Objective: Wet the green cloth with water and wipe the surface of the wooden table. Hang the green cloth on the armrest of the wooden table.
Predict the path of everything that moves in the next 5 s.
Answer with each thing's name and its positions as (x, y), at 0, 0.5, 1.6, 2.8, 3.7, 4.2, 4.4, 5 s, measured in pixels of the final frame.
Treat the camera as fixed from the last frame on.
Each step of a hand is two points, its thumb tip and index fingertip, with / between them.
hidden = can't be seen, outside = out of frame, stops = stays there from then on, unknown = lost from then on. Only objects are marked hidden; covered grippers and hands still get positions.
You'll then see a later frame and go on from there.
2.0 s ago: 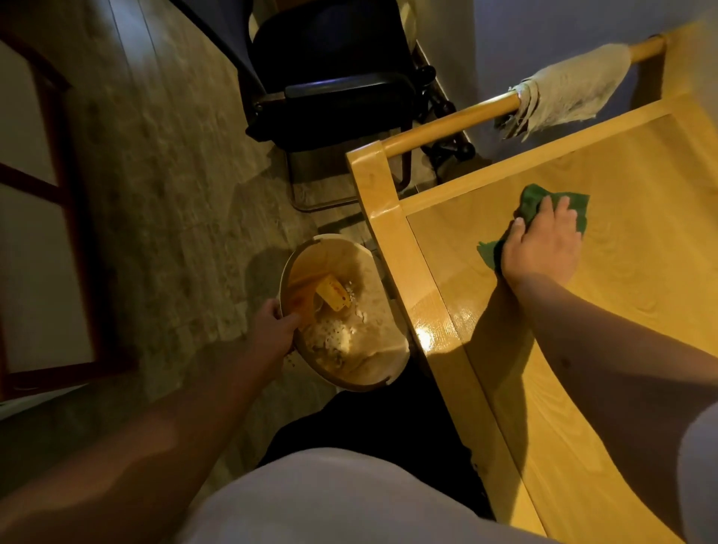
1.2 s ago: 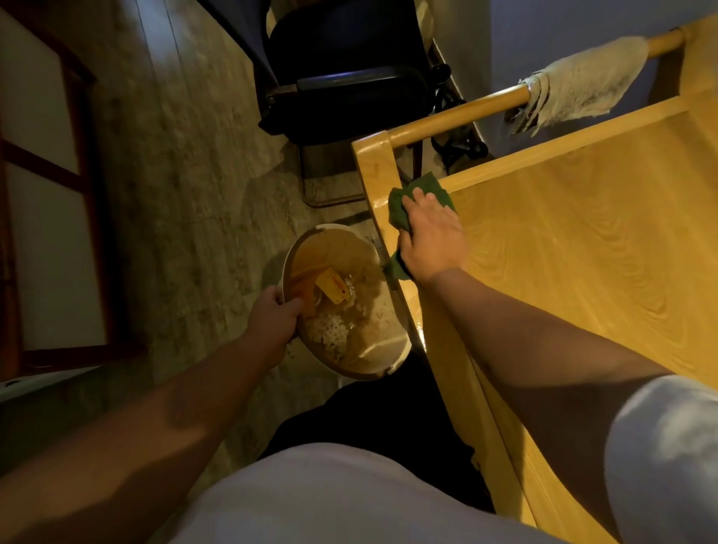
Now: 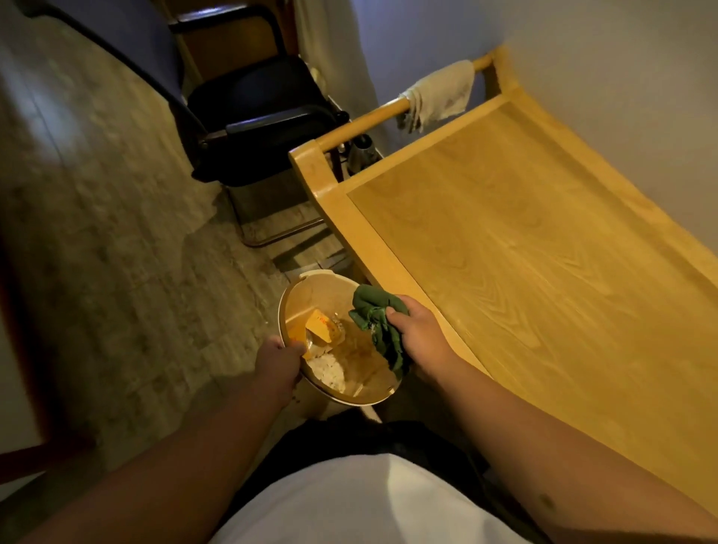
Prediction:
green cloth: (378, 322) (412, 404) (383, 407) (332, 373) (207, 432) (234, 440) (265, 470) (334, 431)
small round waste bin: (340, 339) (358, 396) (346, 389) (340, 410) stops
left hand: (303, 348)/(296, 344) (326, 403)/(321, 402) (330, 400)/(327, 396) (332, 346)/(335, 348) (197, 396)/(215, 413) (201, 424)/(216, 399) (263, 438)/(272, 410) (278, 372)/(271, 380)
right hand: (383, 309)/(376, 304) (421, 386)/(414, 376) (392, 399)/(386, 390) (328, 388)/(327, 363) (264, 391)/(262, 376) (261, 399)/(254, 422) (275, 409)/(273, 439) (383, 400)/(390, 411)

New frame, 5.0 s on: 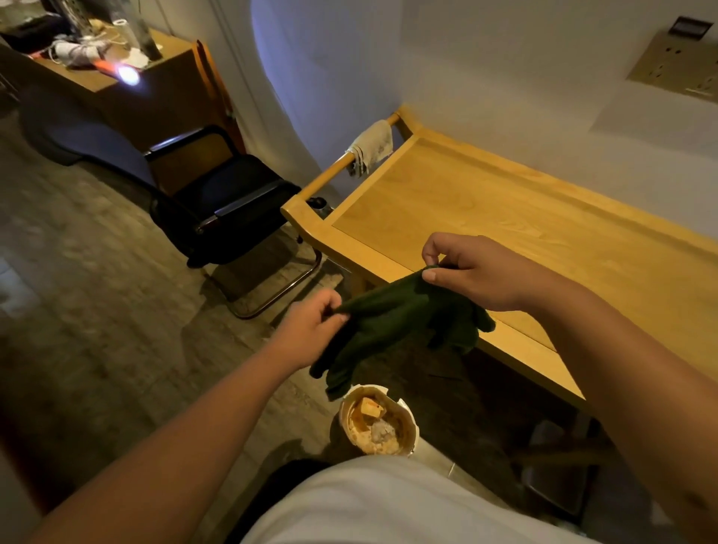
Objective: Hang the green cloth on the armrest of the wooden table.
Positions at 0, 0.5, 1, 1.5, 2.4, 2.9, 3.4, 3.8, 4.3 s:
green cloth: (398, 320) (311, 260) (274, 187) (321, 180) (349, 192) (348, 195) (357, 194) (346, 193) (330, 184)
left hand: (345, 316)/(344, 318) (251, 248)/(265, 243) (224, 153)/(232, 154) (278, 153)/(286, 152) (315, 153)/(330, 147) (317, 184)/(325, 178) (314, 187)/(328, 182) (302, 184)/(316, 182) (318, 176)/(329, 176)
right hand: (421, 271)/(427, 272) (352, 228)/(342, 230) (323, 167)/(313, 167) (362, 176)/(354, 174) (387, 179)/(385, 184) (367, 190)/(387, 183) (329, 190)/(342, 183) (324, 187)/(331, 187) (335, 166)/(323, 173)

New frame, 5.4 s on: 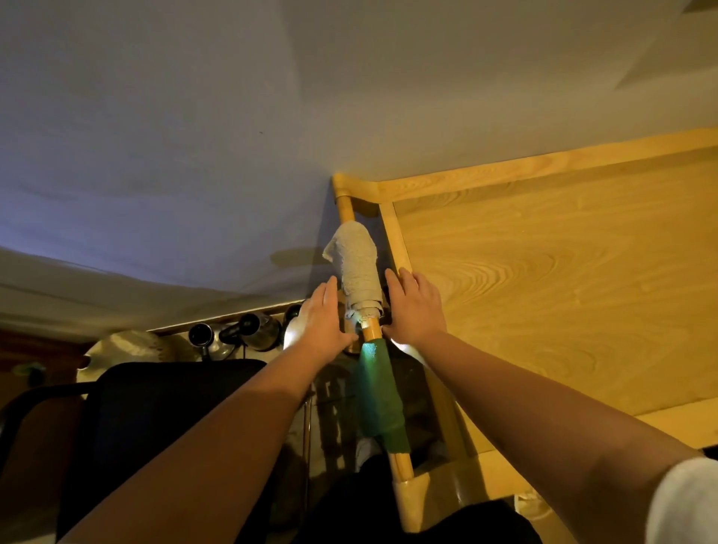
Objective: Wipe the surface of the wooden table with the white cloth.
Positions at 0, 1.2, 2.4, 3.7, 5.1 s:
white cloth: (357, 269) (452, 280) (522, 437) (515, 430) (418, 205)
left hand: (358, 333)/(330, 276) (392, 273)/(411, 252) (515, 534)/(493, 454) (390, 293)/(363, 255) (403, 296)/(374, 263)
right hand: (379, 327)/(391, 269) (495, 273)/(495, 257) (573, 504)/(562, 447) (467, 450)/(477, 397) (384, 202)/(398, 180)

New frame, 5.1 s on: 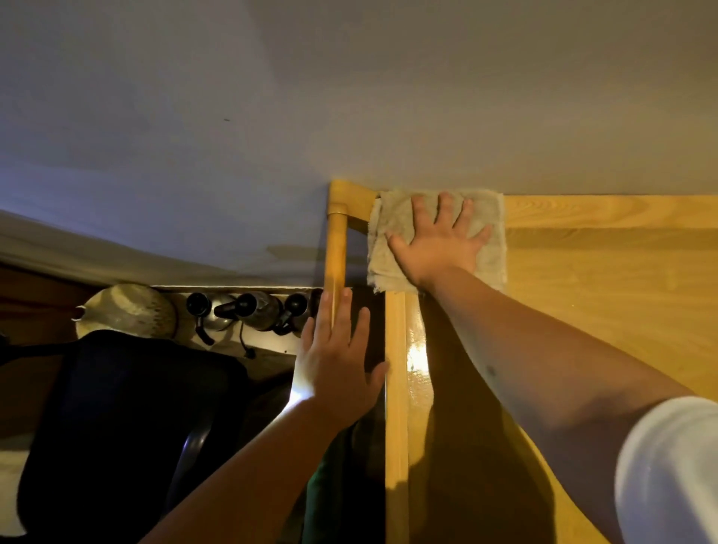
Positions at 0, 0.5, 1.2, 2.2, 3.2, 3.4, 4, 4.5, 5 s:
white cloth: (438, 239) (440, 253) (446, 506) outside (526, 316) (516, 271) (527, 301) outside outside
left hand: (384, 364)/(359, 310) (383, 358)/(362, 305) (370, 347)/(358, 306) (474, 442)/(450, 380) (466, 434)/(445, 376) (467, 435)/(446, 376) (464, 435)/(453, 380) (459, 430)/(447, 379) (568, 455)/(531, 388)
right hand: (391, 229)/(420, 198) (407, 244)/(418, 210) (398, 503)/(416, 447) outside/(515, 541) (474, 312)/(497, 266) (467, 266)/(489, 225) (494, 307)/(499, 268) outside/(552, 532) outside

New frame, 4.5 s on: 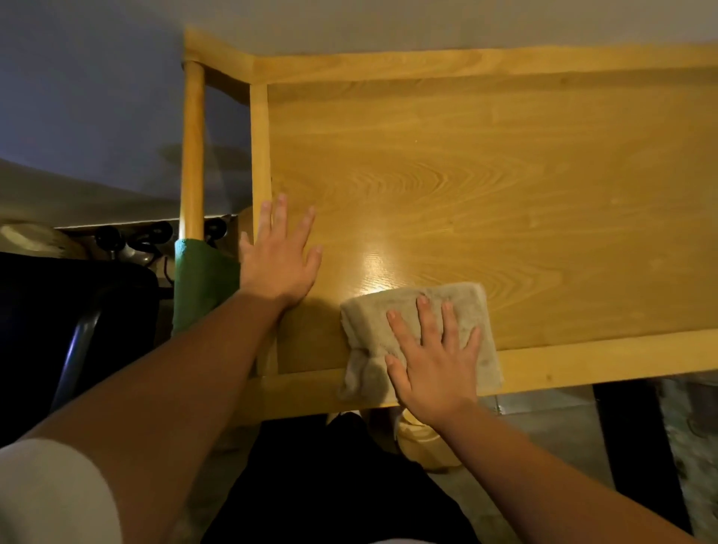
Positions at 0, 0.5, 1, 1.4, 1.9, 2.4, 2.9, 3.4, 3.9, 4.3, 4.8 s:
white cloth: (421, 342) (446, 348) (471, 318) (452, 185) (435, 98) (437, 119) (472, 308) (473, 320) (476, 322) (526, 319) (525, 255)
left hand: (318, 246)/(307, 207) (401, 246)/(377, 205) (398, 247)/(372, 205) (395, 249)/(373, 210) (395, 252)/(371, 208) (396, 250)/(375, 203) (387, 244)/(372, 206) (404, 248)/(386, 209) (453, 245)/(436, 200) (452, 239)/(434, 199) (447, 236)/(430, 197)
right hand: (390, 354)/(395, 313) (417, 359)/(421, 316) (425, 320)/(446, 270) (409, 181)/(430, 145) (395, 96)/(414, 66) (410, 120)/(414, 92) (444, 319)/(446, 281) (444, 329)/(449, 290) (451, 326)/(452, 290) (502, 328)/(505, 287) (487, 260)/(507, 214)

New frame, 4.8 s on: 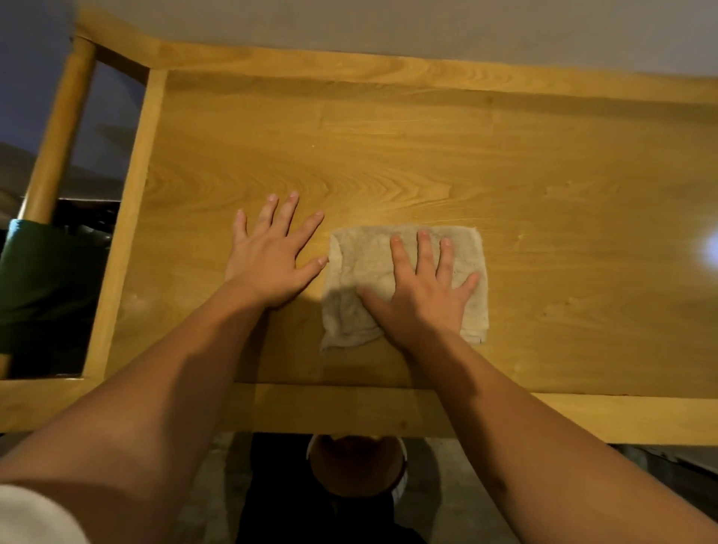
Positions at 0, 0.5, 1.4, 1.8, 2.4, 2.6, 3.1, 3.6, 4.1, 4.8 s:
white cloth: (406, 285) (400, 167) (388, 185) (397, 352) (400, 368) (402, 369) (458, 372) (458, 346) (461, 241) (448, 103)
left hand: (324, 253)/(317, 209) (325, 256)/(318, 213) (319, 254)/(316, 216) (318, 249)/(316, 212) (394, 249)/(375, 211) (415, 249)/(393, 201) (414, 246)/(394, 200) (411, 246)/(393, 199) (396, 234)/(392, 206) (403, 242)/(388, 204)
right hand: (358, 285)/(397, 237) (356, 163)/(389, 126) (362, 188)/(372, 155) (364, 363)/(375, 323) (357, 379)/(382, 330) (349, 383)/(381, 330) (413, 390)/(439, 334) (409, 359)/(438, 300) (411, 245)/(435, 199) (406, 99)/(431, 69)

